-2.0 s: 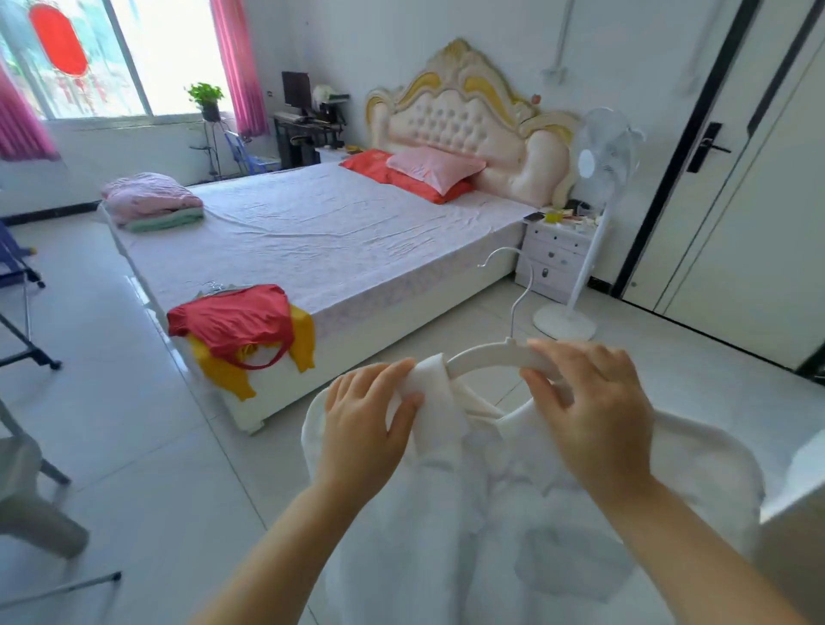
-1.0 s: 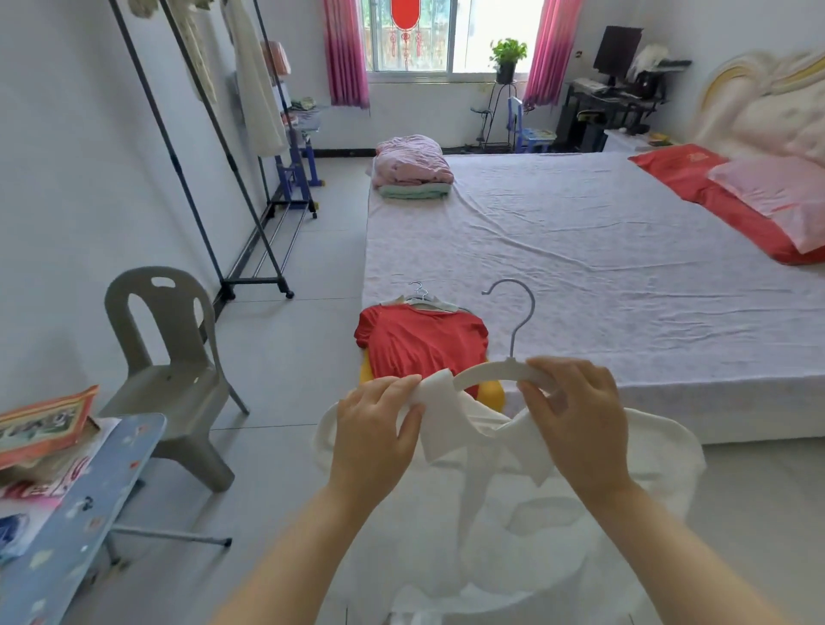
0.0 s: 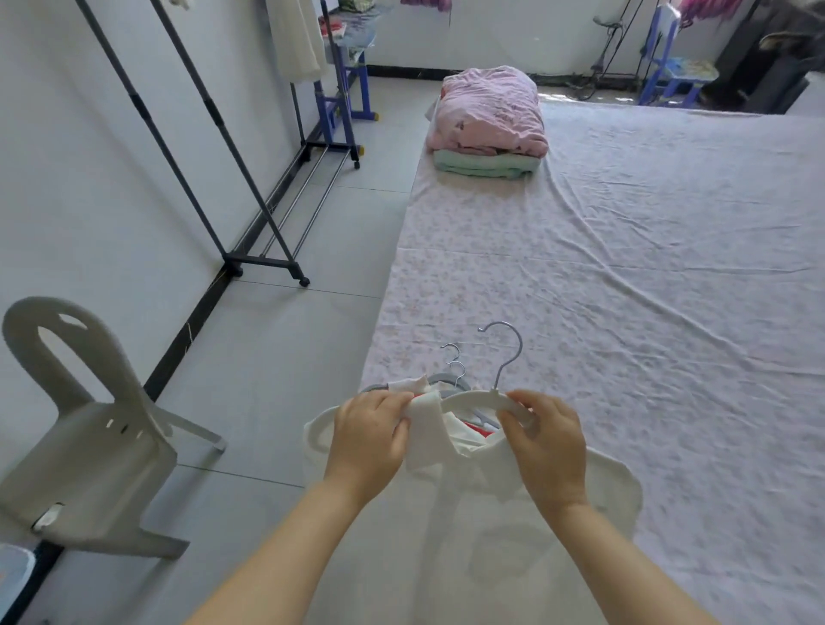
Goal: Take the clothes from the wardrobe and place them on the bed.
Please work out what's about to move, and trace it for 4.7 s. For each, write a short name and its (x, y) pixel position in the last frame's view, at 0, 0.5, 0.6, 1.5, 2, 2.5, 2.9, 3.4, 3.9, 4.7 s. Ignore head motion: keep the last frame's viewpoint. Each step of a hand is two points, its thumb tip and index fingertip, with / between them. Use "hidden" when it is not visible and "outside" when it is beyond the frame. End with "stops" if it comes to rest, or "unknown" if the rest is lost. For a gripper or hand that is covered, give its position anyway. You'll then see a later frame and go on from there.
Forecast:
plain white collared shirt on hanger: (458, 548) (444, 514) (447, 519) (466, 477) stops
left hand: (401, 415)/(414, 392) (423, 406)/(425, 379) (425, 404)/(427, 378) outside unknown
right hand: (504, 413)/(508, 396) (487, 411)/(490, 394) (491, 423)/(496, 404) outside unknown

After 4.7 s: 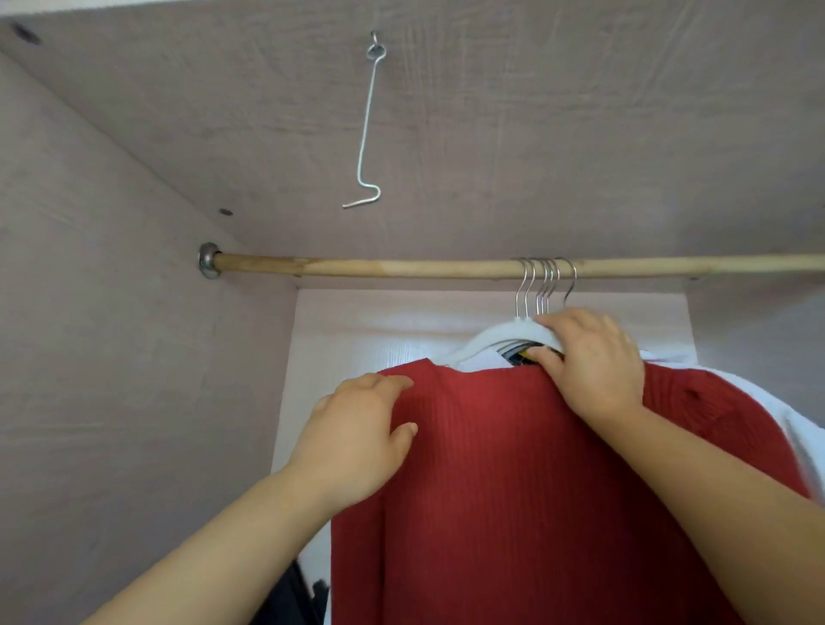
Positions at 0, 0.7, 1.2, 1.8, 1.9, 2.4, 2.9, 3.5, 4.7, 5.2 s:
dark red ribbed sweater on hanger: (528, 515) (432, 520) outside hidden hidden hidden hidden hidden hidden hidden
left hand: (417, 411)/(414, 359) (332, 364)/(312, 318) outside unknown
right hand: (531, 346)/(538, 317) (450, 316)/(450, 291) outside unknown

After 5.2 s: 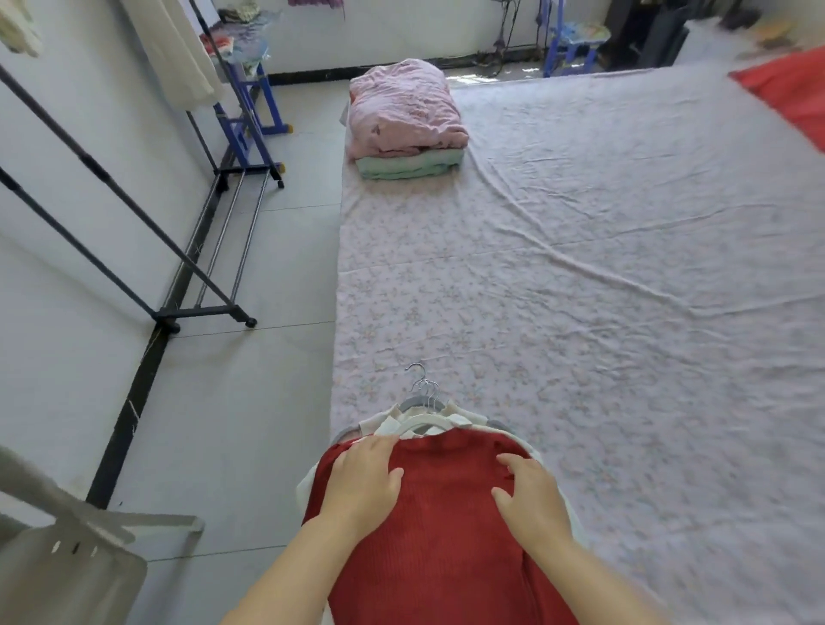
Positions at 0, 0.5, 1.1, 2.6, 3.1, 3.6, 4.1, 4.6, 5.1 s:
left hand: (402, 457)/(401, 423) outside/(594, 607) unknown
right hand: (493, 483)/(498, 447) outside unknown

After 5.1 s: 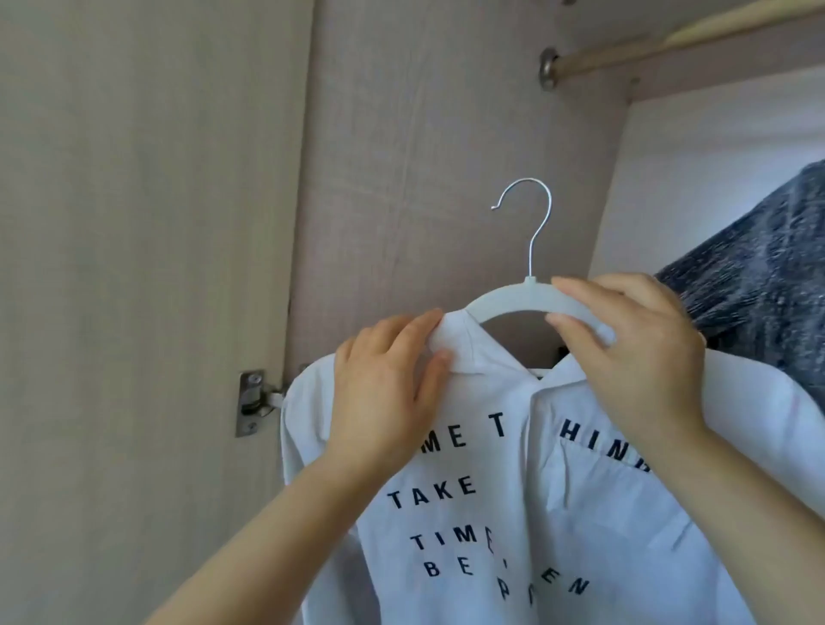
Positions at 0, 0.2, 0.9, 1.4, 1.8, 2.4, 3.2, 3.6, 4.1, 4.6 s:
white shirt with black lettering on hanger: (522, 503) (426, 596) outside hidden hidden hidden hidden hidden hidden hidden
left hand: (444, 348)/(437, 309) (335, 465)/(329, 423) unknown
right hand: (553, 312)/(553, 278) (448, 415)/(452, 383) unknown

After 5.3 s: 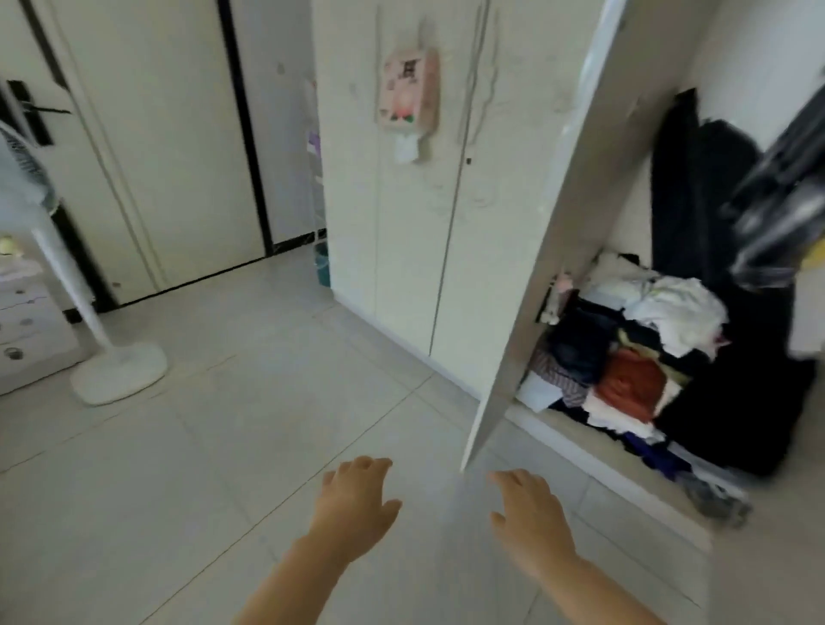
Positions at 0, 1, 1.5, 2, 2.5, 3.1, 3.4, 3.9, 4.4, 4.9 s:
dark gray knit top on hanger: (773, 167) (773, 167) (773, 167) (773, 167) outside outside (766, 90) (661, 217) (642, 297) (599, 422)
left hand: (402, 489)/(392, 445) (742, 218)/(749, 199) (821, 88)/outside outside outside outside (768, 13)/outside (667, 168)/(648, 164) (646, 284)/(621, 288) (615, 461)/(581, 474)
right hand: (485, 498)/(484, 462) (782, 226)/(794, 202) outside outside outside outside outside (676, 148)/(681, 134) (623, 250)/(618, 236) (536, 385)/(528, 367)

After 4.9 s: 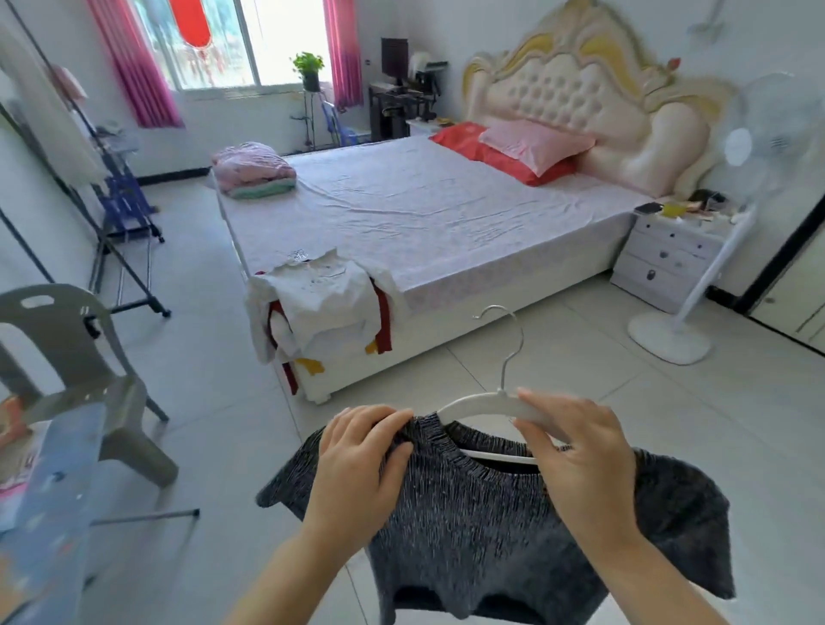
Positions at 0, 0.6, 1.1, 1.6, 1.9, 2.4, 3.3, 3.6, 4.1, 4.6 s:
dark gray knit top on hanger: (477, 535) (395, 317) (346, 257) (314, 230) (312, 231) (322, 249) (322, 249) hidden hidden hidden
left hand: (407, 441)/(409, 413) (343, 285)/(340, 272) (307, 243)/(303, 231) (282, 219)/(280, 210) (278, 216)/(277, 211) (286, 222)/(280, 220) (367, 230)/(381, 231) (413, 287)/(437, 289) (447, 585)/outside unknown
right hand: (516, 429)/(524, 393) (397, 261)/(394, 234) (344, 218)/(340, 198) (314, 199)/(310, 185) (306, 204)/(301, 196) (320, 232)/(322, 232) (390, 261)/(406, 256) (411, 337)/(437, 339) outside unknown

